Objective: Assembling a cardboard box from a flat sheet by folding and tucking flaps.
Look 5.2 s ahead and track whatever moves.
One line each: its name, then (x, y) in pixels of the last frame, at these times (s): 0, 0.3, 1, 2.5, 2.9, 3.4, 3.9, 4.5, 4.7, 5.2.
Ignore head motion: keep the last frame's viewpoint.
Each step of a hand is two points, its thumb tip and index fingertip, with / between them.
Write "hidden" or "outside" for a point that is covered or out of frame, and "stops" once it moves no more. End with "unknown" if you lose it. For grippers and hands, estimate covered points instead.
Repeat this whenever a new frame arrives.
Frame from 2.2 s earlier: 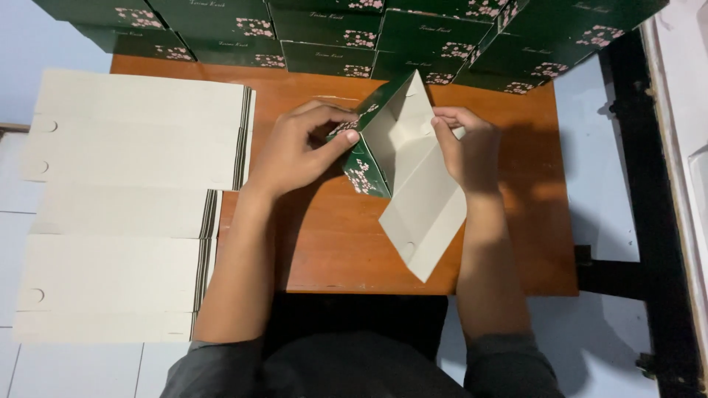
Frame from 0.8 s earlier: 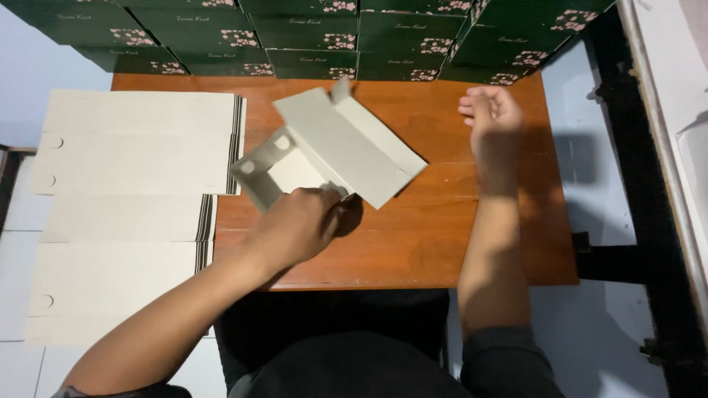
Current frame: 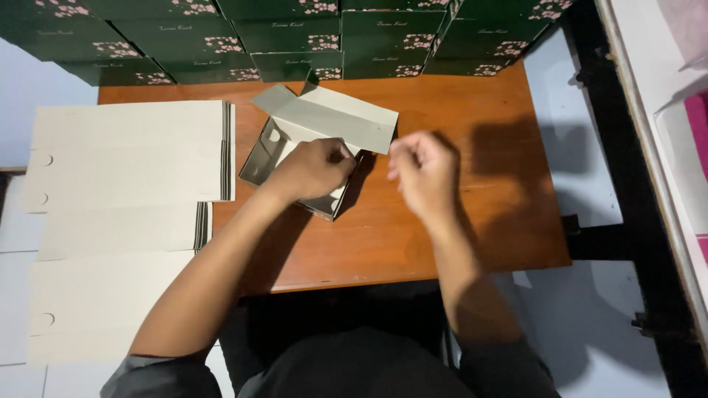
green floral cardboard box: (315, 144) (314, 146) (310, 147) (314, 147) (316, 148) (316, 147) (353, 127) (348, 92) (345, 93) (342, 93)
left hand: (352, 162)/(349, 166) (347, 165)/(348, 166) (344, 166)/(346, 163) (345, 177)/(351, 166) (348, 180)/(349, 177) (354, 194)/(351, 182) (364, 188)/(348, 160) (255, 32)/(256, 52) (243, 27)/(251, 37) (249, 27)/(263, 65)
right hand: (400, 144)/(396, 148) (361, 159)/(370, 169) (366, 171)/(376, 161) (368, 169)/(374, 163) (366, 166)/(370, 165) (401, 155)/(390, 162) (411, 122)/(424, 101) (408, 53)/(411, 10) (418, 53)/(406, 21) (412, 47)/(410, 32)

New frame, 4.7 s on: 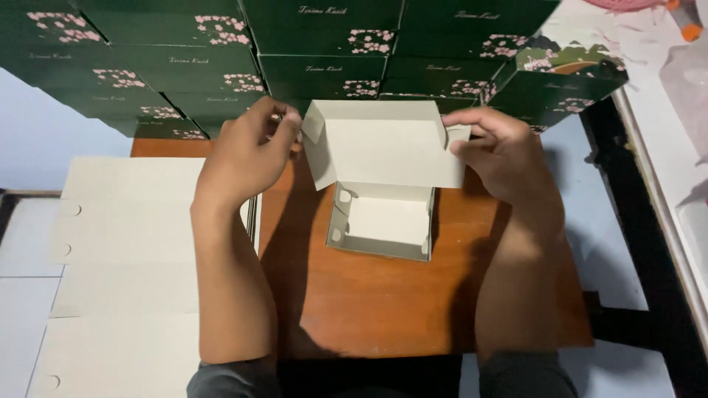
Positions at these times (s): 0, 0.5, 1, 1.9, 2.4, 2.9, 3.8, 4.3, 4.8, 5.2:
green floral cardboard box: (382, 180) (379, 181) (360, 178) (336, 151) stops
left hand: (295, 124)/(298, 127) (301, 126)/(307, 153) (303, 156)/(291, 131) (388, 152)/(381, 142) (381, 140)/(382, 134) (379, 142)/(382, 137) (383, 138)/(389, 132) (387, 139)/(390, 131) (382, 143)/(384, 135) (387, 152)/(386, 139)
right hand: (452, 146)/(442, 117) (448, 143)/(445, 126) (420, 158)/(428, 122) (387, 150)/(401, 108) (402, 135)/(407, 108) (399, 134)/(406, 108) (403, 129)/(410, 110) (403, 132)/(413, 114) (406, 139)/(407, 124) (394, 144)/(402, 124)

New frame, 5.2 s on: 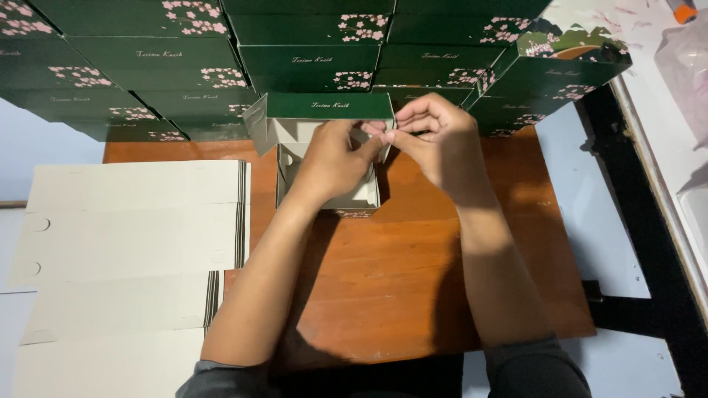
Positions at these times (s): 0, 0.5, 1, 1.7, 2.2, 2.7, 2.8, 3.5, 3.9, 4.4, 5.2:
green floral cardboard box: (326, 149) (334, 147) (395, 149) (398, 149) (396, 153) (396, 154) (396, 154) (399, 154) (397, 154) (398, 155) (394, 149)
left hand: (383, 146)/(381, 133) (358, 179)/(360, 167) (322, 136)/(320, 116) (333, 125)/(332, 119) (333, 133)/(335, 128) (336, 134)/(338, 128) (337, 133)/(337, 127) (339, 136)/(342, 133) (344, 132)/(337, 132) (347, 131)/(338, 133) (336, 135)/(341, 128)
right hand: (390, 138)/(397, 117) (398, 143)/(403, 99) (459, 130)/(466, 89) (357, 137)/(365, 127) (365, 136)/(367, 131) (365, 140)/(369, 134) (363, 141)/(368, 134) (371, 137)/(377, 136) (365, 138)/(370, 133) (368, 137)/(367, 131) (367, 135)/(365, 128)

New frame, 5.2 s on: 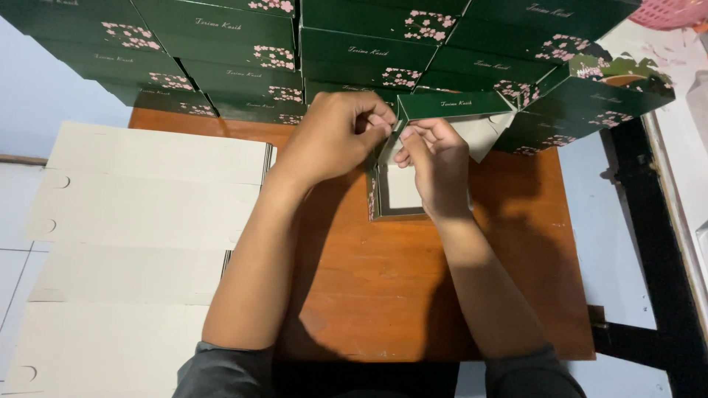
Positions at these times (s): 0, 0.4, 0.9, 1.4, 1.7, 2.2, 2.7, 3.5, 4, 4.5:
green floral cardboard box: (434, 153) (435, 157) (435, 153) (435, 157) (433, 158) (431, 183) (410, 206) (408, 211) (410, 205) (405, 218)
left hand: (381, 132)/(388, 125) (387, 135)/(396, 99) (389, 138)/(394, 85) (388, 145)/(380, 111) (372, 146)/(375, 124) (387, 165)/(380, 138) (359, 193)/(359, 168) (350, 208)/(361, 176) (357, 199)/(357, 172) (340, 209)/(359, 177)
right hand: (406, 136)/(403, 128) (402, 138)/(400, 131) (495, 142)/(511, 144) (494, 128)/(503, 154) (500, 133)/(506, 154) (493, 168)/(488, 156) (472, 194)/(470, 178) (450, 205)/(466, 181) (438, 203)/(462, 181) (450, 211)/(454, 185)

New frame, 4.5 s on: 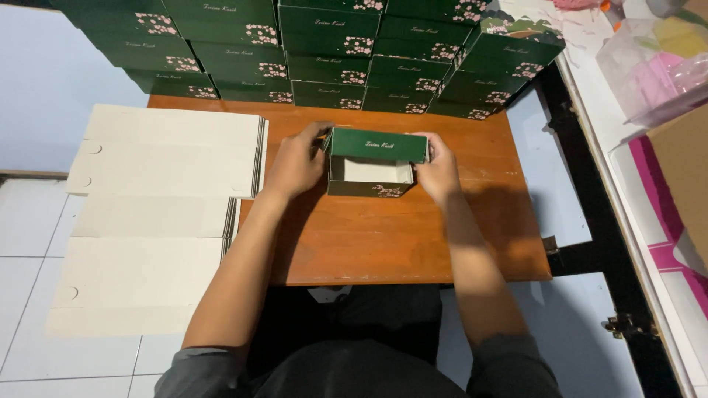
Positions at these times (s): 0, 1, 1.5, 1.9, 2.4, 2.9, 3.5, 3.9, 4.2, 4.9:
green floral cardboard box: (375, 160) (371, 161) (370, 158) (370, 158) (399, 166) (586, 51) outside stops
left hand: (320, 151)/(332, 124) (330, 181)/(328, 156) (333, 175)/(328, 159) (338, 178)/(327, 161) (362, 208)/(362, 176) (368, 233)/(373, 223) (367, 237)/(373, 230) stops
right hand: (413, 157)/(414, 135) (407, 188)/(420, 166) (420, 176)/(416, 167) (409, 176)/(411, 166) (444, 183)/(445, 177) (643, 104)/(639, 102) outside/(601, 11) outside/(607, 16) (538, 62)/(555, 67) (468, 87)/(529, 82)

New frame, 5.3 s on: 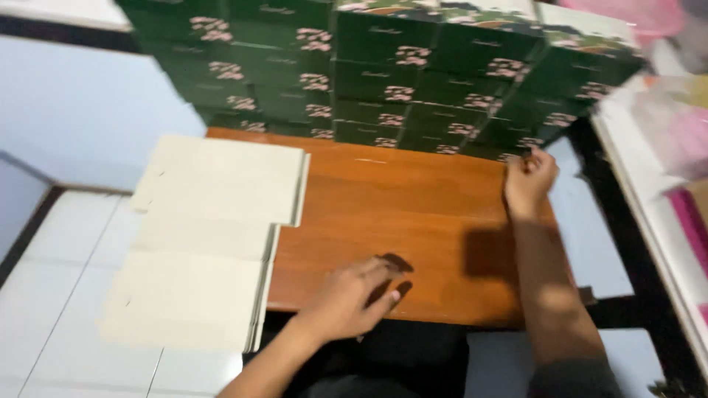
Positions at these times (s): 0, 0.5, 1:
left hand: (396, 291)/(402, 274) (289, 210)/(267, 197) (283, 196)/(262, 190)
right hand: (512, 160)/(531, 150) (474, 197)/(477, 193) (474, 199)/(477, 196)

